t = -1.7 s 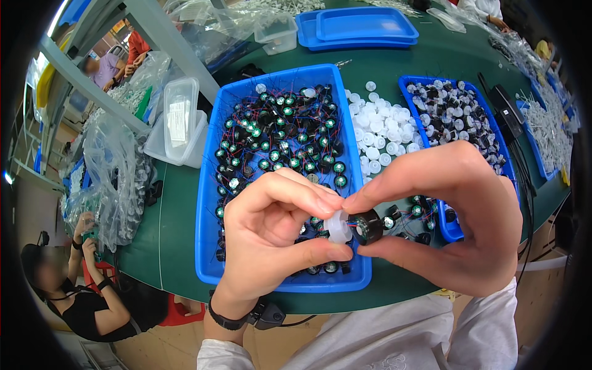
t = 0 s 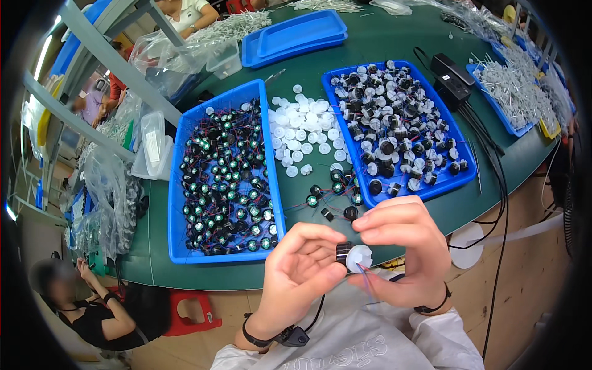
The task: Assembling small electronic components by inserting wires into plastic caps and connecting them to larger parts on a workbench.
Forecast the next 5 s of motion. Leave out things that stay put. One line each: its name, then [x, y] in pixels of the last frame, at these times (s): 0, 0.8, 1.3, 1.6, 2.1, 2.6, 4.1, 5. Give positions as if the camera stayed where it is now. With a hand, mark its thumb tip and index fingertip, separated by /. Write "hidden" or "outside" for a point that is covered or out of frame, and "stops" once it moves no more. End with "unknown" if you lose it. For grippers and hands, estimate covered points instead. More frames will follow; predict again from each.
translucent white plastic cap: [359, 258] [389, 270] [384, 268] [381, 273] [380, 294] [379, 301] hidden [341, 255]
black round component with wires: [344, 254] [374, 270] [374, 262] [375, 263] [378, 282] [379, 292] hidden [340, 264]
left hand: [340, 270]/[336, 236] [369, 291]/[367, 251] [364, 280]/[367, 250] [374, 286]/[374, 250] [372, 297]/[386, 258] [369, 306]/[379, 275] [344, 254]/[353, 245] [327, 259]/[331, 249]
right hand: [356, 268]/[367, 238] [386, 285]/[392, 257] [382, 277]/[391, 257] [380, 267]/[393, 258] [399, 306]/[408, 250] [378, 317]/[367, 255] [355, 270]/[359, 256] [325, 279]/[347, 245]

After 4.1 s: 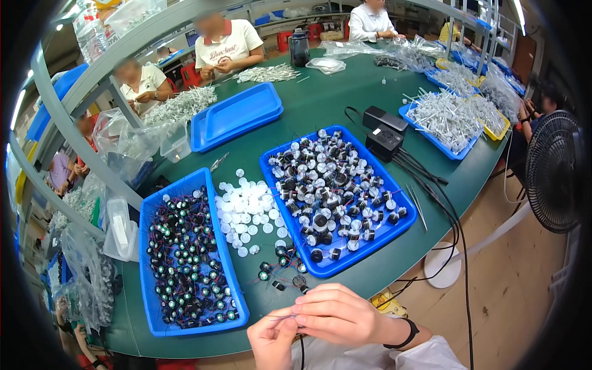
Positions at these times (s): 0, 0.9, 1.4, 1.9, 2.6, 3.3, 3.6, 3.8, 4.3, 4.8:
translucent white plastic cap: hidden [291, 318] [236, 302] [236, 296] [232, 294] [240, 299] [238, 298] [235, 297] [237, 298] [223, 304]
black round component with wires: hidden [291, 325] [236, 307] [236, 301] [235, 299] [240, 304] [239, 303] [235, 302] [237, 303] [222, 310]
left hand: [292, 317]/[302, 308] [280, 322]/[283, 314] [229, 317]/[216, 300] [232, 312]/[220, 293] [229, 311]/[218, 289] [234, 310]/[222, 293] [237, 309]/[228, 294] [231, 309]/[224, 294] [236, 310]/[229, 291] [226, 315]/[212, 296]
right hand: [305, 328]/[302, 317] [282, 338]/[294, 309] [240, 314]/[258, 294] [239, 304]/[257, 294] [238, 304]/[253, 289] [242, 313]/[256, 294] [239, 311]/[254, 296] [241, 314]/[251, 292] [237, 315]/[248, 296] [243, 308]/[242, 298]

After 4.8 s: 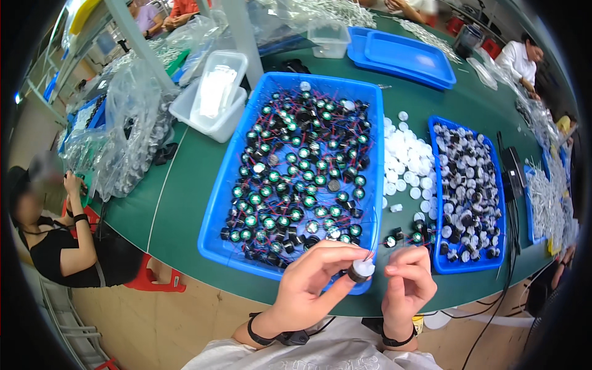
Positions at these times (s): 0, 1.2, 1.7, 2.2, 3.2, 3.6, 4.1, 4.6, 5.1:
translucent white plastic cap: [364, 267] [369, 265] [378, 255] [381, 258] [377, 262] [440, 253] hidden hidden hidden
black round component with wires: [358, 275] [366, 273] [375, 264] [385, 266] [381, 268] [437, 260] hidden hidden hidden
black round component with wires: [401, 260] [401, 260] [401, 260] [401, 260] [401, 260] [401, 260] [401, 260] [416, 248] [416, 255]
left hand: [352, 279]/[360, 253] [351, 272]/[368, 254] [369, 281]/[377, 249] [369, 272]/[375, 257] [370, 272]/[366, 256] [364, 269]/[371, 257] [357, 264]/[365, 259] stops
right hand: [381, 279]/[386, 267] [354, 279]/[377, 258] [367, 268]/[387, 250] [370, 271]/[394, 256] [369, 273]/[390, 258] [437, 265]/[452, 254] [425, 271]/[433, 260] [416, 261]/[423, 242] [398, 212]/[397, 208]

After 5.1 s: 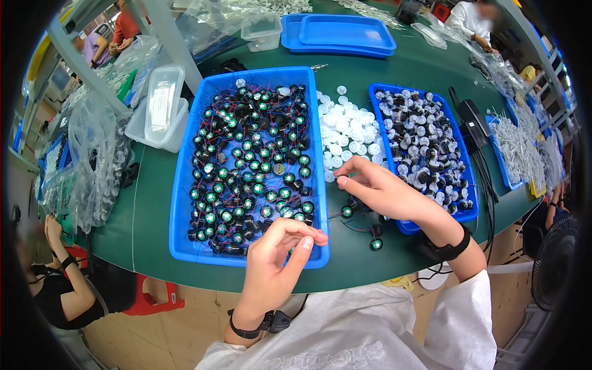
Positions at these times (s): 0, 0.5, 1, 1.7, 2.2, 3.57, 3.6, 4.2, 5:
black round component with wires: [363, 219] [355, 228] [330, 248] [376, 252] [386, 269] [412, 252] [407, 257] [356, 265] [336, 262]
translucent white plastic cap: [341, 182] hidden hidden hidden [296, 316] hidden hidden hidden hidden
left hand: [309, 240]/[313, 234] [318, 245]/[302, 204] [320, 255]/[321, 235] [313, 249]/[312, 272] [324, 322]/[309, 323] [260, 284]/[258, 279] [260, 286]/[259, 280] [336, 271]/[354, 256] [321, 238]/[350, 256]
right hand: [343, 182]/[345, 178] [370, 246]/[361, 224] [366, 269]/[350, 247] [373, 271]/[397, 237] [376, 273]/[401, 258] [398, 254]/[415, 241] [395, 257]/[413, 246] [335, 268]/[366, 253] [324, 269]/[336, 235]

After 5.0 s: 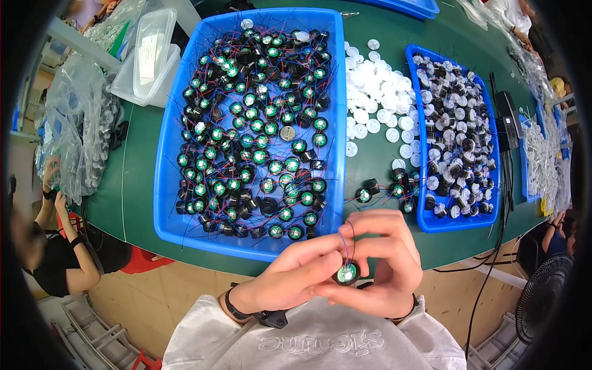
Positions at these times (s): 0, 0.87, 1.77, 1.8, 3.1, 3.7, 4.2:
black round component with wires: [346, 273] [358, 270] [392, 308] [392, 310] [390, 291] [389, 283] [389, 283]
translucent white plastic cap: hidden hidden [325, 270] [322, 267] [339, 244] [350, 248] [350, 252]
left hand: [333, 248]/[361, 260] [343, 242]/[379, 262] [331, 278]/[363, 228] [324, 279]/[358, 220] [326, 247]/[347, 218] [339, 258]/[347, 227] [336, 270]/[351, 232]
right hand: [330, 278]/[351, 244] [358, 254]/[357, 239] [412, 283]/[400, 280] [412, 290]/[403, 287] [365, 290]/[375, 292] [358, 274]/[370, 280] [360, 274]/[372, 280]

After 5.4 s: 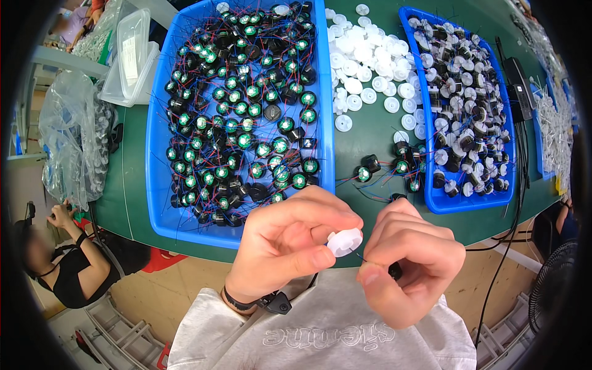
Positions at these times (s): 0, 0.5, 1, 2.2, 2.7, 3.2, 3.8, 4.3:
black round component with wires: [395, 271] [395, 270] [395, 268] [387, 262] [383, 256] hidden hidden hidden
translucent white plastic cap: [344, 242] [344, 241] [345, 240] [348, 244] [349, 241] [351, 240] [352, 239] [352, 233]
left hand: [328, 267]/[346, 223] [329, 267]/[346, 221] [330, 258]/[342, 218] [337, 267]/[343, 224] [341, 260]/[339, 221] [335, 268]/[347, 223] [343, 265]/[345, 223] [339, 252]/[349, 215]

